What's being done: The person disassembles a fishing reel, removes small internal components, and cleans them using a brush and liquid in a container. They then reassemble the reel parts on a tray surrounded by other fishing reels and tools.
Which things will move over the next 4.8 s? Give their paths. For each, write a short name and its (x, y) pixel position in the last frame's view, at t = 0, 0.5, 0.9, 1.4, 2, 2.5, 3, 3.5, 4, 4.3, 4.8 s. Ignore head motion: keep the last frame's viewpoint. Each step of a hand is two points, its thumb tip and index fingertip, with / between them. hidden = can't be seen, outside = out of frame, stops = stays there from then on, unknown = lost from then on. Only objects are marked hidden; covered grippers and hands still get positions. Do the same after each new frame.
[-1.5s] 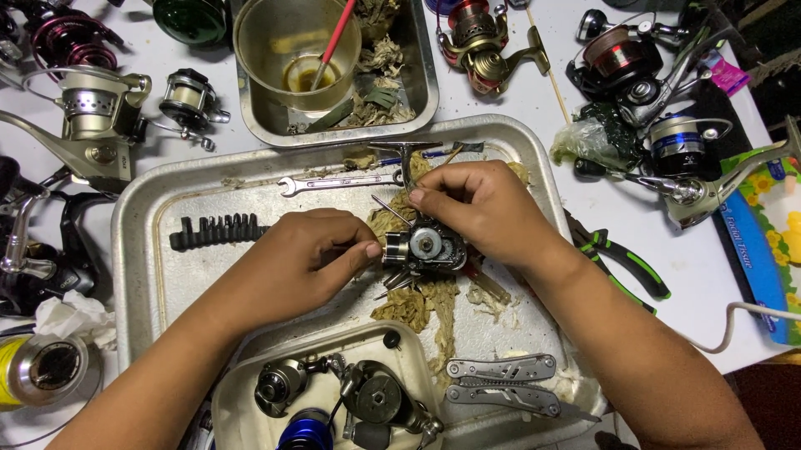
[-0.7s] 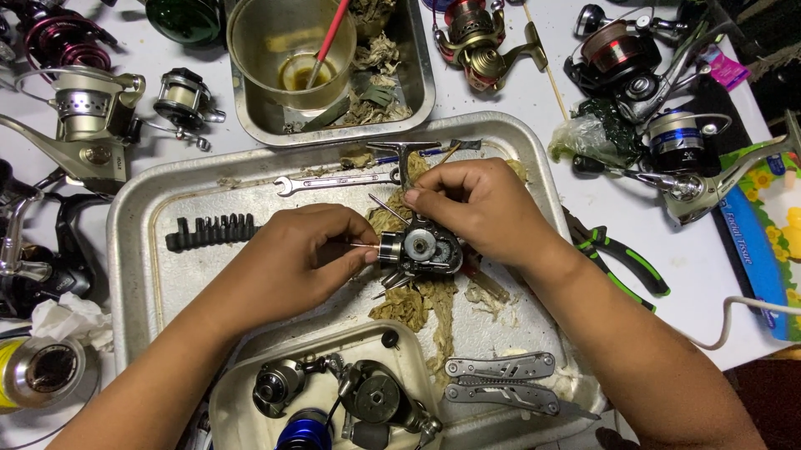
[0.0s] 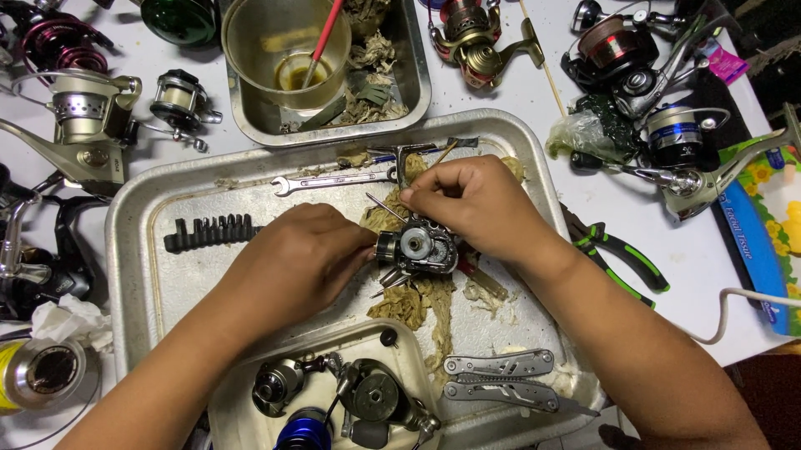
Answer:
open spinning reel body with gear and shaft: (418, 245) (418, 244) (418, 243) (418, 243) (421, 239) (425, 235) (425, 232) (422, 230) (417, 234) (418, 235) (419, 226)
left hand: (363, 256)/(373, 251) (361, 243)/(363, 242) (373, 241)/(362, 236) (373, 247)/(366, 235) (373, 241)/(368, 227) (376, 227)/(363, 220) (375, 224)/(364, 220) (373, 221)/(360, 218) (371, 220)/(357, 224) (368, 228)/(361, 224) (356, 233)/(351, 182)
right hand: (411, 195)/(401, 200) (411, 194)/(400, 200) (405, 193)/(402, 199) (407, 192)/(401, 195) (416, 189)/(404, 188) (420, 188)/(412, 183) (418, 186)/(413, 183) (417, 185)/(415, 184) (414, 181)/(407, 183) (413, 180)/(407, 187) (420, 173)/(411, 173)

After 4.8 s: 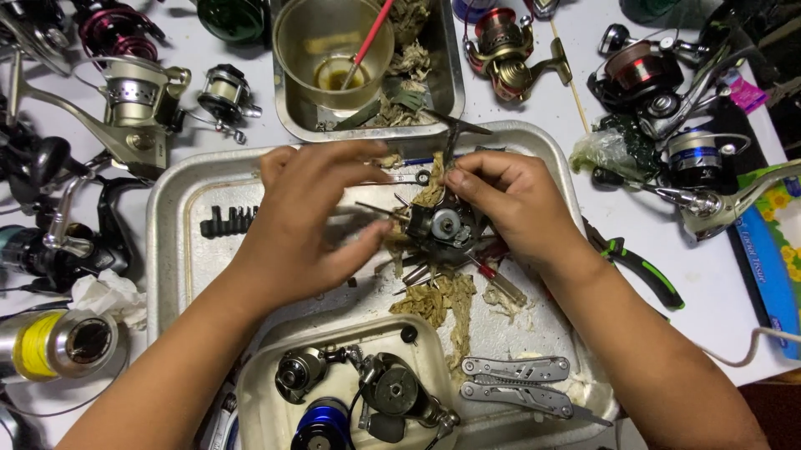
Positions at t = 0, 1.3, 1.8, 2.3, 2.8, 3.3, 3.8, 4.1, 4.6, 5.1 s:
open spinning reel body with gear and shaft: (446, 229) (161, 128) (185, 162) (267, 155) (275, 157) (162, 132) (163, 133) (162, 127) (146, 131) (143, 130)
left hand: (391, 230)/(390, 181) (108, 144)/(142, 159) (138, 177)/(157, 197) (234, 166)/(241, 188) (240, 169)/(251, 179) (128, 163)/(156, 160) (130, 157)/(158, 163) (132, 153)/(147, 130) (124, 154)/(156, 150) (118, 157)/(148, 158)
right hand: (451, 178)/(441, 177) (405, 245)/(399, 226) (402, 230)/(429, 238) (405, 206)/(354, 158) (466, 127)/(440, 82) (416, 101)/(435, 132) (350, 221)/(385, 244) (291, 260)/(284, 246) (242, 349)/(255, 341) (300, 382)/(288, 380)

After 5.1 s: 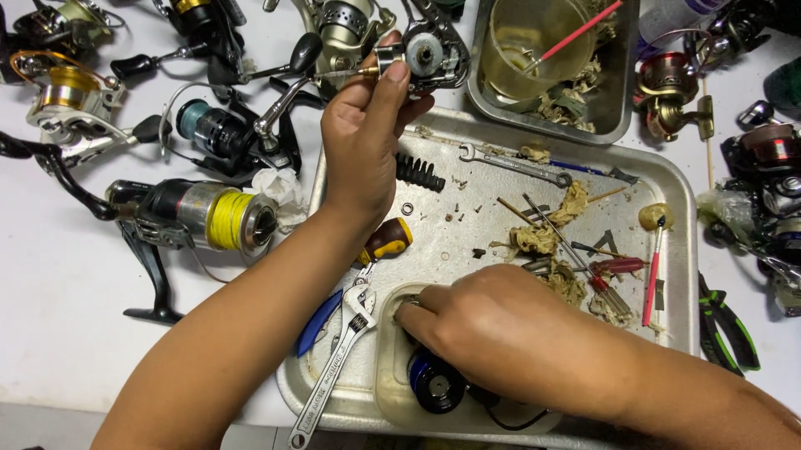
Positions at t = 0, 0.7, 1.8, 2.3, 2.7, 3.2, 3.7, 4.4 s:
open spinning reel body with gear and shaft: (425, 56) (422, 52) (435, 60) (515, 148) (522, 161) (518, 152) (511, 154) (519, 168)
small metal ring bearing: (407, 209) (407, 209) (441, 200) (544, 166) (539, 173) (553, 163) (550, 155) (537, 166)
left hand: (398, 72)/(406, 82) (396, 69)/(404, 72) (409, 70)/(408, 98) (508, 152)/(498, 154) (515, 157)/(509, 144) (504, 155)/(504, 135) (499, 152)/(495, 139) (505, 162)/(499, 146)
right hand: (440, 323)/(428, 318) (436, 255)/(427, 243) (445, 208)/(447, 203) (546, 179)/(546, 148) (537, 190)/(540, 160) (568, 167)/(546, 157) (564, 159)/(551, 147) (545, 178)/(541, 151)

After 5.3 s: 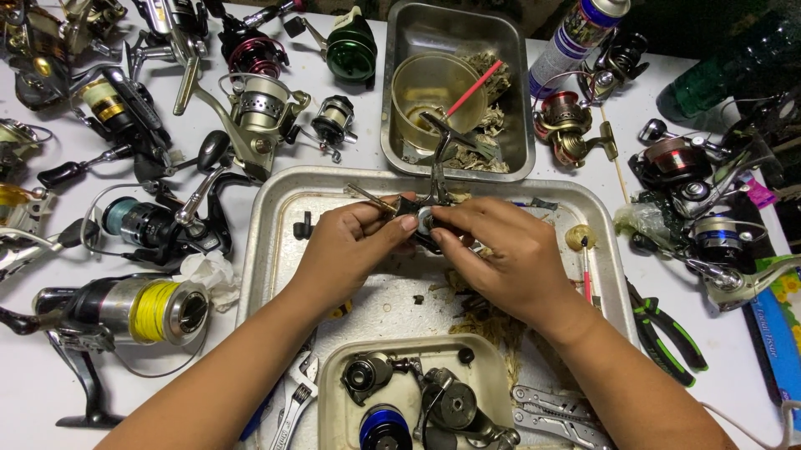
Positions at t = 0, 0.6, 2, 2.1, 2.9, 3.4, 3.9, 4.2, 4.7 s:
open spinning reel body with gear and shaft: (428, 220) (428, 222) (383, 175) (370, 166) (363, 159) (362, 161) (382, 173) (397, 186) (443, 172)
dark reel side cover: (365, 375) (365, 375) (365, 375) (360, 376) (361, 375) (361, 375) (522, 191) (529, 182) (536, 165)
left hand: (415, 221)/(415, 205) (421, 226)/(420, 203) (363, 182)/(372, 167) (350, 172)/(364, 177) (340, 169)/(351, 171) (338, 169)/(332, 200) (357, 181)/(363, 177) (375, 190)/(376, 167) (417, 174)/(426, 176)
right hand: (440, 228)/(431, 210) (434, 229)/(428, 220) (379, 367)/(365, 346) (380, 390)/(359, 366) (377, 368)/(376, 375) (376, 397)/(358, 368) (559, 196)/(512, 175) (569, 183)/(521, 164) (545, 192)/(544, 142)

